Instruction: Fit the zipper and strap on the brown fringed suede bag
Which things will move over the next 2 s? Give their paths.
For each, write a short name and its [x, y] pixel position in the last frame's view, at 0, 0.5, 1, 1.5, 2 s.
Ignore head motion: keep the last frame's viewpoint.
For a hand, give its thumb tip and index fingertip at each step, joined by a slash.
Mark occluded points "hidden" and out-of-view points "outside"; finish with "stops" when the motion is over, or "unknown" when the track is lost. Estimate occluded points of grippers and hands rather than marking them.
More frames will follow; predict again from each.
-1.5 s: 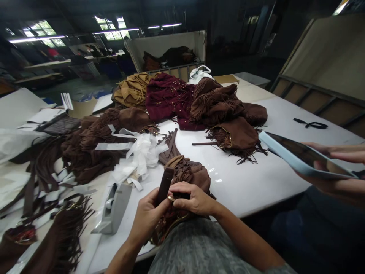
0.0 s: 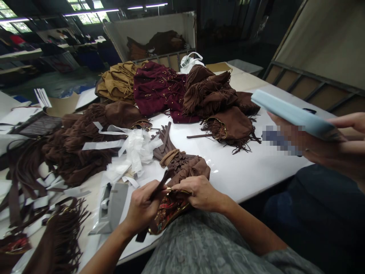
brown fringed suede bag: [180, 185] [180, 186] [177, 187] [174, 190] [176, 193]
dark brown suede strap: [160, 187] [171, 192] [158, 177] [157, 186] [162, 196]
left hand: [165, 191]/[166, 194] [162, 202]/[168, 204] [164, 178]/[166, 183] [168, 190]/[169, 190] [167, 193]/[173, 195]

